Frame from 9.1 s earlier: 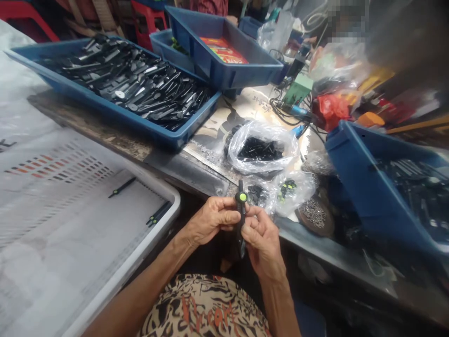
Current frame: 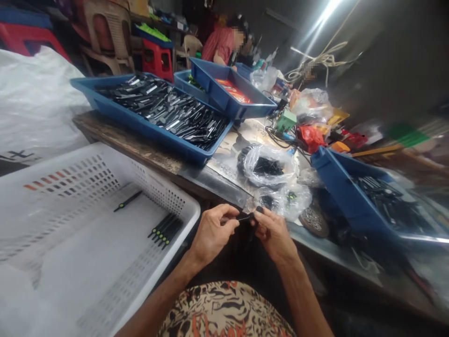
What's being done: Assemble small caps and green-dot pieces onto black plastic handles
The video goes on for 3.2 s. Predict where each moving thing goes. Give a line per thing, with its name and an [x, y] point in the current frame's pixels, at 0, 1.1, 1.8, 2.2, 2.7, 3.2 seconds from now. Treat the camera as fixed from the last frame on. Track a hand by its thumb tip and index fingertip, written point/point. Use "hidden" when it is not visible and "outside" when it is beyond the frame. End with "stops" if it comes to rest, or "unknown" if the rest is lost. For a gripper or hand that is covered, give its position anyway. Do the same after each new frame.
black plastic handle: [237, 218] [266, 225] [271, 224] [269, 225] [269, 225] [274, 223]
black plastic handle: [253, 216] [277, 225] [279, 231] [275, 234] [275, 228] [278, 225]
left hand: [237, 220]/[240, 217] [275, 219]/[273, 221] [279, 220]/[275, 226] [276, 221]/[273, 221] [280, 223]/[277, 218] [285, 223]/[284, 222]
right hand: [255, 212]/[254, 217] [283, 225]/[274, 217] [285, 222]/[275, 218] [284, 222]/[273, 218] [282, 224]/[270, 213] [284, 223]/[274, 213]

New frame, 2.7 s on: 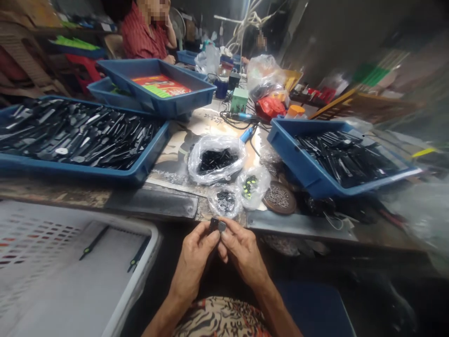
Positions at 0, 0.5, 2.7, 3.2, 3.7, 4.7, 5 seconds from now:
black plastic handle: [212, 236] [214, 232] hidden hidden [224, 218] [210, 229] [205, 229]
black plastic handle: [218, 238] [223, 231] hidden hidden [235, 224] [213, 234] [209, 234]

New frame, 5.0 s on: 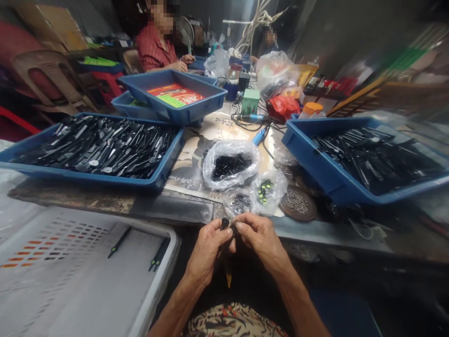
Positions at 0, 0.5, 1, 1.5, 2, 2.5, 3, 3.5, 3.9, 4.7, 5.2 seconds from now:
black plastic handle: [223, 236] [220, 227] [217, 227] [217, 220] [204, 211] [202, 211] [200, 212] [220, 215] [218, 204] [210, 212] [227, 216]
black plastic handle: [227, 242] hidden hidden hidden hidden hidden [202, 215] [224, 223] hidden hidden hidden
left hand: [234, 229]/[235, 230] [224, 222]/[225, 239] [219, 219]/[223, 225] [221, 218]/[225, 222] [205, 205]/[207, 212] [195, 194]/[200, 199] [200, 193]/[199, 198] [220, 193]/[217, 198] [223, 196]/[220, 203] [212, 206]/[213, 216] [230, 211]/[228, 217]
right hand: [237, 223]/[233, 228] [230, 219]/[230, 221] [224, 217]/[222, 219] [220, 213]/[222, 214] [205, 207]/[207, 206] [195, 194]/[196, 196] [211, 218]/[214, 217] [231, 222]/[227, 223] [239, 213]/[234, 217] [231, 160]/[232, 167] [247, 191]/[243, 196]

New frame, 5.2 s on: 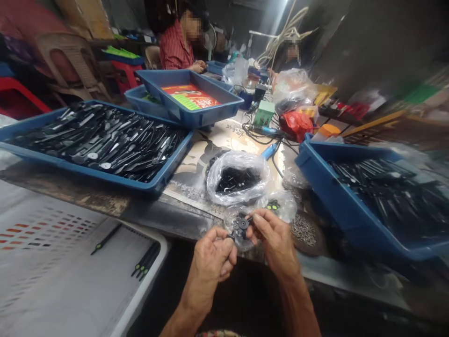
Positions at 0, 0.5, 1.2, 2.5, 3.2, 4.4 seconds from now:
black plastic handle: [229, 242] [236, 245] [234, 256] [235, 267] [228, 272] [223, 246]
small black cap with stem: [249, 221] [245, 235] [243, 248] [241, 261] [233, 266] [225, 237]
left hand: [234, 237]/[230, 242] [240, 242]/[238, 248] [240, 253]/[238, 259] [235, 268]/[241, 271] [236, 269]/[229, 268] [229, 242]/[222, 243]
right hand: [255, 214]/[249, 219] [255, 223]/[250, 230] [248, 234]/[249, 245] [247, 251]/[243, 255] [236, 251]/[237, 261] [278, 226]/[271, 223]

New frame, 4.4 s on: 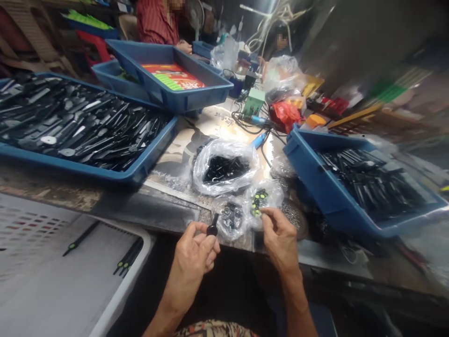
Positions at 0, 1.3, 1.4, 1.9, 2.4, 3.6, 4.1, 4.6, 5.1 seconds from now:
black plastic handle: [210, 237] [220, 235] [220, 235] [224, 234] [230, 236] [221, 233] [219, 236] [221, 243] [220, 246]
small black cap with stem: [213, 227] [223, 227] [223, 227] [226, 227] [232, 229] [222, 226] [222, 230] [224, 235] [223, 238]
left hand: [217, 233]/[209, 234] [227, 231]/[221, 230] [225, 231]/[220, 230] [231, 230]/[224, 231] [236, 232]/[230, 234] [224, 235]/[225, 229] [223, 239]/[227, 235] [228, 245]/[225, 246] [227, 246]/[224, 249]
right hand: [266, 214]/[259, 211] [263, 203]/[256, 200] [270, 204]/[263, 201] [288, 220]/[281, 217] [288, 219]/[284, 222] [232, 232]/[229, 228] [230, 233]/[232, 229] [225, 241]/[225, 241] [223, 241]/[227, 244]

